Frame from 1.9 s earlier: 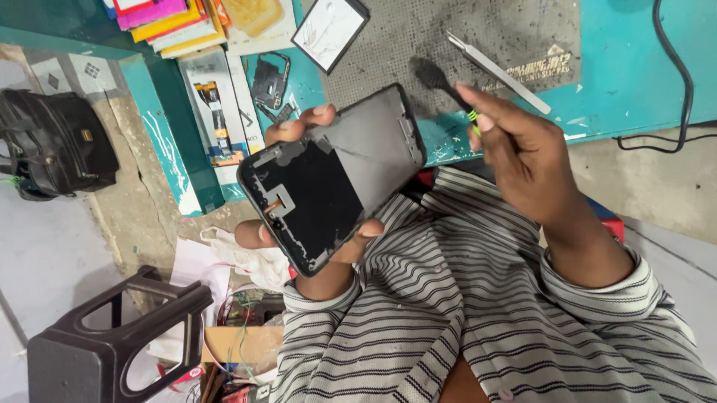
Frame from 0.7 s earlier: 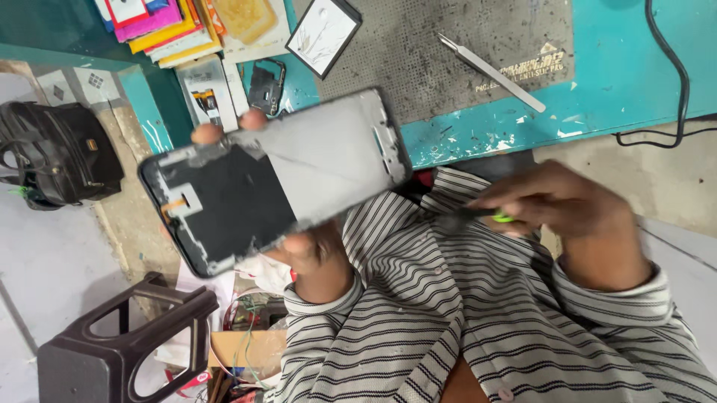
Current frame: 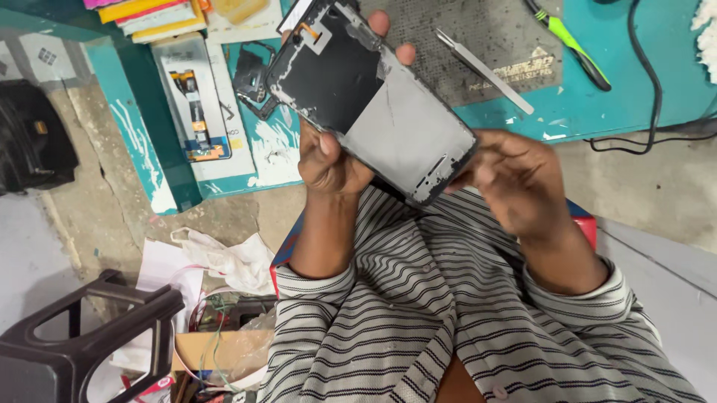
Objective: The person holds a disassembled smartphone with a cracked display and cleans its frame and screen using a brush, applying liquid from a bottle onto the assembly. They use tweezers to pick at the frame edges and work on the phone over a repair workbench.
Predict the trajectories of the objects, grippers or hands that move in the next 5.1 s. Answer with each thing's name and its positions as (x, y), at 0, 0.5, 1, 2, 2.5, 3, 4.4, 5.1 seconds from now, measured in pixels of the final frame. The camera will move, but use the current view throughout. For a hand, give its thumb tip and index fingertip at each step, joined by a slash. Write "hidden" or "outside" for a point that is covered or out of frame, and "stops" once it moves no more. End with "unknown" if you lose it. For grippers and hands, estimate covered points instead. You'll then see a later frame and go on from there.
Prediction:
disassembled smartphone: (371, 101) (374, 104) (358, 117) (396, 102) (408, 105) (414, 104) (411, 104) (404, 114)
left hand: (326, 141)/(332, 24) (333, 163)/(333, 29) (302, 150)/(357, 41) (315, 127)/(358, 6) (336, 111)/(374, 8) (336, 93)/(385, 1) (367, 70)/(367, 62) (359, 81)/(355, 78)
right hand: (488, 167)/(471, 134) (461, 183)/(459, 141) (423, 209)/(422, 164) (428, 199)/(427, 158) (426, 202)/(425, 165) (426, 209)/(426, 170) (458, 179)/(462, 153) (455, 183)/(456, 155)

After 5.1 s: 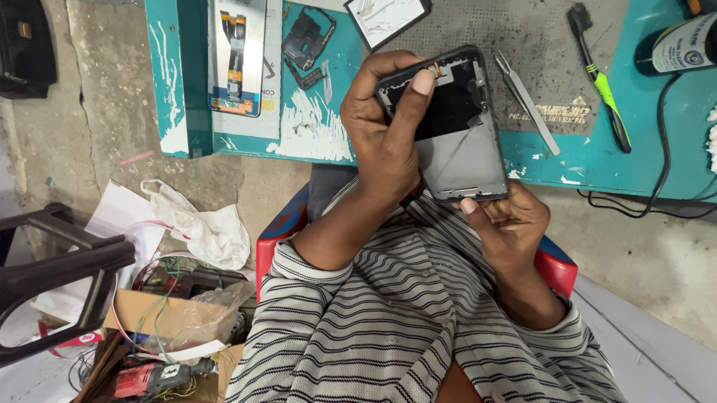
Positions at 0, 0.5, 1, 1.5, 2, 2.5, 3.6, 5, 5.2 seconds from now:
disassembled smartphone: (447, 124) (445, 122) (444, 122) (438, 122) (446, 101) (460, 66) (469, 71) (461, 75) (459, 77)
left hand: (426, 80)/(421, 77) (421, 80)/(418, 76) (420, 74)/(417, 75) (409, 70)/(407, 69) (405, 59)/(404, 51) (391, 56)/(387, 45) (406, 63)/(399, 53) (407, 108)/(406, 74) (430, 116)/(408, 74)
right hand: (468, 202)/(476, 176) (467, 200)/(475, 181) (466, 200)/(473, 176) (463, 203)/(474, 169) (481, 175)/(500, 146) (507, 94)/(530, 63) (518, 94)/(542, 67) (511, 109)/(517, 66) (512, 108)/(515, 67)

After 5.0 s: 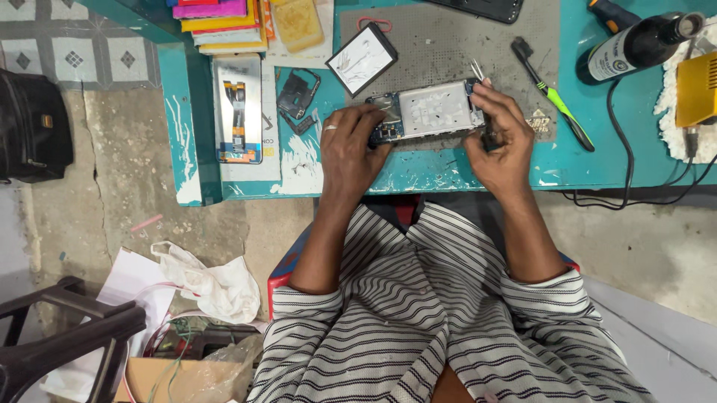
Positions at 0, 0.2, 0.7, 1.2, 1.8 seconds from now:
left hand: (386, 143)/(380, 115) (406, 148)/(382, 115) stops
right hand: (475, 133)/(471, 98) (475, 132)/(469, 99) (481, 132)/(476, 112) (479, 133)/(475, 118) (478, 135)/(474, 119)

